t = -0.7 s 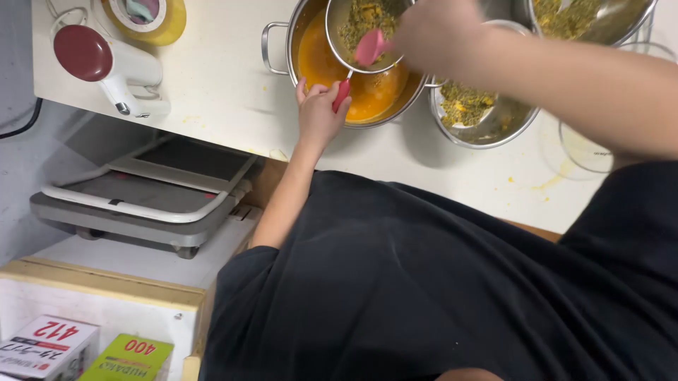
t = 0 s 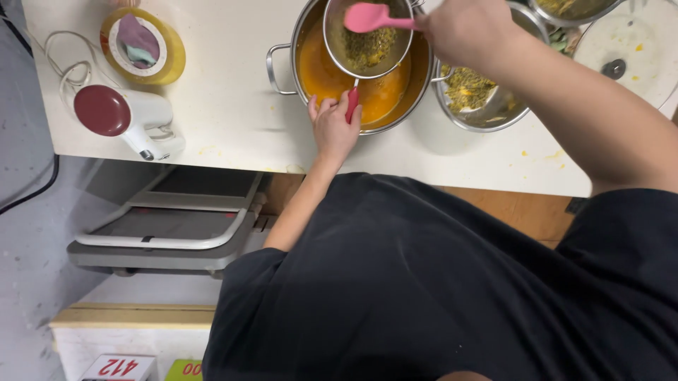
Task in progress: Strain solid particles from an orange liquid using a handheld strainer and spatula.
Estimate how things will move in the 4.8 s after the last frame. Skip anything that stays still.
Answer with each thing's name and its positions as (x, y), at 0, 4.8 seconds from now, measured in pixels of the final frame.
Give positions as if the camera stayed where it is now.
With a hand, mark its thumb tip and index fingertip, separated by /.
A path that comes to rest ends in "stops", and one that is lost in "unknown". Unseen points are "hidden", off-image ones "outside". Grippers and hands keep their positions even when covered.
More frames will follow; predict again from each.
metal mesh strainer with red handle: (368, 37) (358, 67)

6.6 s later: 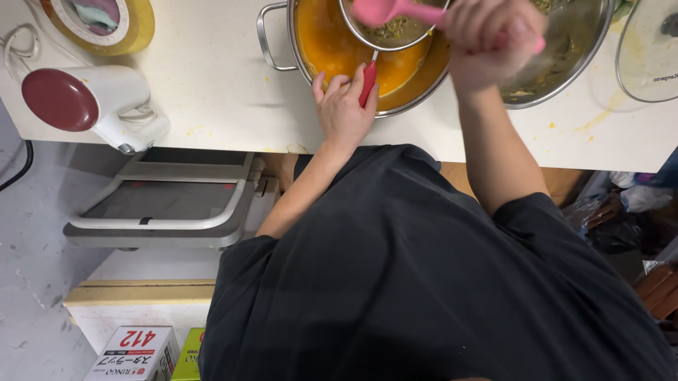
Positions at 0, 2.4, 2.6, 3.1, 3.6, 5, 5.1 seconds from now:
pink silicone spatula: (426, 15) hidden hidden hidden outside outside outside
metal mesh strainer with red handle: (387, 21) (396, 7) (401, 2) outside outside outside outside
left hand: (376, 86)/(363, 64) (382, 71)/(371, 50) (380, 72)/(369, 53) (382, 78)/(370, 59) (382, 83)/(370, 59) (389, 78)/(375, 58) (389, 77)/(377, 56)

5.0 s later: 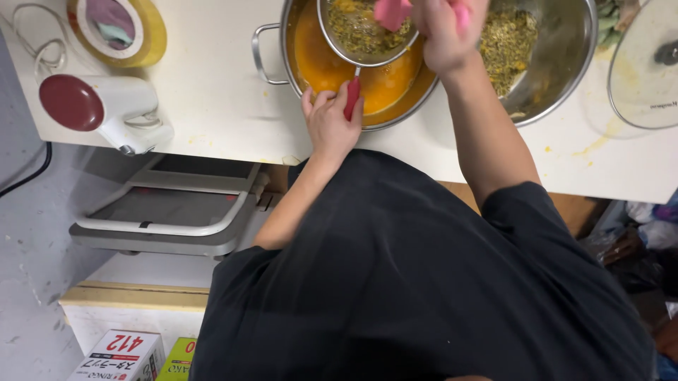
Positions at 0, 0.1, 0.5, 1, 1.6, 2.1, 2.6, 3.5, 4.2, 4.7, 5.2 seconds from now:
pink silicone spatula: (411, 11) (408, 10) (418, 18) (420, 10) outside outside (388, 1) (414, 16) outside outside outside
metal mesh strainer with red handle: (368, 29) (370, 30) (370, 27) (374, 23) (376, 20) (377, 20) (375, 24) (376, 26) (377, 23) (381, 12) (376, 10)
right hand: outside/(442, 24) outside/(447, 29) outside/(474, 17) outside/(469, 14) outside/(447, 6) outside/(442, 5) outside outside/(456, 26) outside/(451, 7) outside outside

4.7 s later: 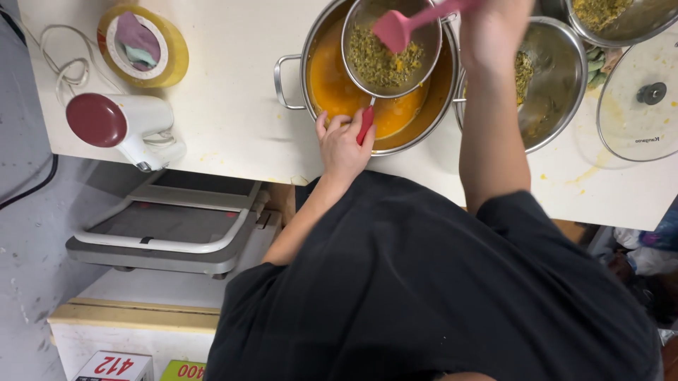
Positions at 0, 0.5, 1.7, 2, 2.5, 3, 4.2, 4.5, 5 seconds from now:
pink silicone spatula: (426, 17) (371, 7) (411, 29) (400, 28) (410, 38) (419, 9) (462, 51) (422, 81) (431, 43)
metal mesh strainer with red handle: (391, 50) (386, 48) (388, 48) (387, 50) (390, 53) (391, 51) (388, 64) stops
right hand: outside/(462, 2) outside/(376, 7) outside/(471, 20) (468, 16)/(450, 39) (460, 13)/(455, 43) outside/(505, 24) (557, 63)/(519, 70) (468, 91)/(455, 98) (505, 21)/(490, 51)

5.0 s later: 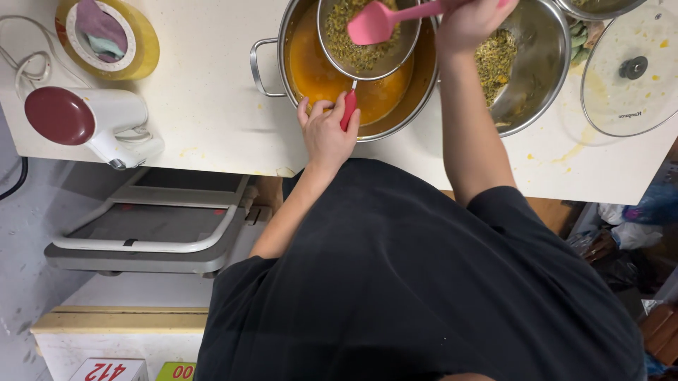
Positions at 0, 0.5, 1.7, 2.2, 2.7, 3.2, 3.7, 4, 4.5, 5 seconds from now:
pink silicone spatula: (411, 13) (425, 12) (402, 12) (413, 1) (378, 64) (419, 28) (430, 12) (378, 50) (418, 24) (410, 2)
right hand: outside/(473, 18) outside outside/(434, 2) outside (388, 111)/(407, 114) outside/(484, 17) (473, 19)/(466, 45) (362, 98)/(378, 101) outside/(494, 14) outside/(444, 6)

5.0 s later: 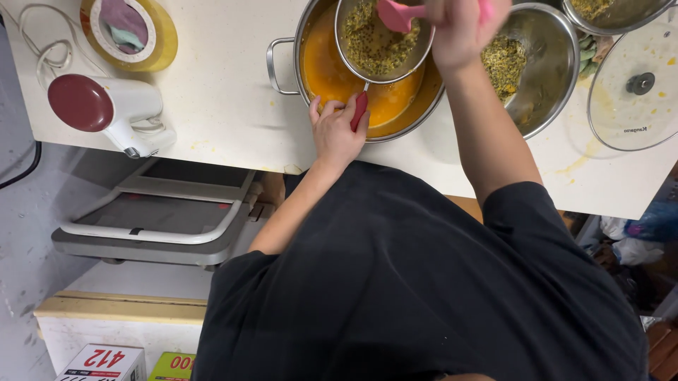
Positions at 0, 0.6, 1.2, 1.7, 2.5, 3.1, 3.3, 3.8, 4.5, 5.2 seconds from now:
pink silicone spatula: (417, 12) (433, 21) (401, 58) (403, 51) (405, 42) (406, 45) (389, 77) (420, 61) (422, 85) (407, 67)
metal mesh strainer with red handle: (383, 38) (383, 36) (378, 37) (382, 36) (382, 32) (381, 39) (382, 40) (380, 46) (380, 53) (380, 46)
left hand: (366, 114)/(357, 95) (365, 112)/(356, 93) (364, 110)/(353, 91) (365, 109)/(354, 91) (365, 108)/(355, 90) (365, 111)/(355, 92) (366, 110)/(355, 92) (365, 110)/(351, 79) (366, 103)/(360, 74) (367, 104)/(363, 73)
right hand: outside/(450, 17) (516, 31)/(491, 55) (432, 67)/(436, 59) unknown

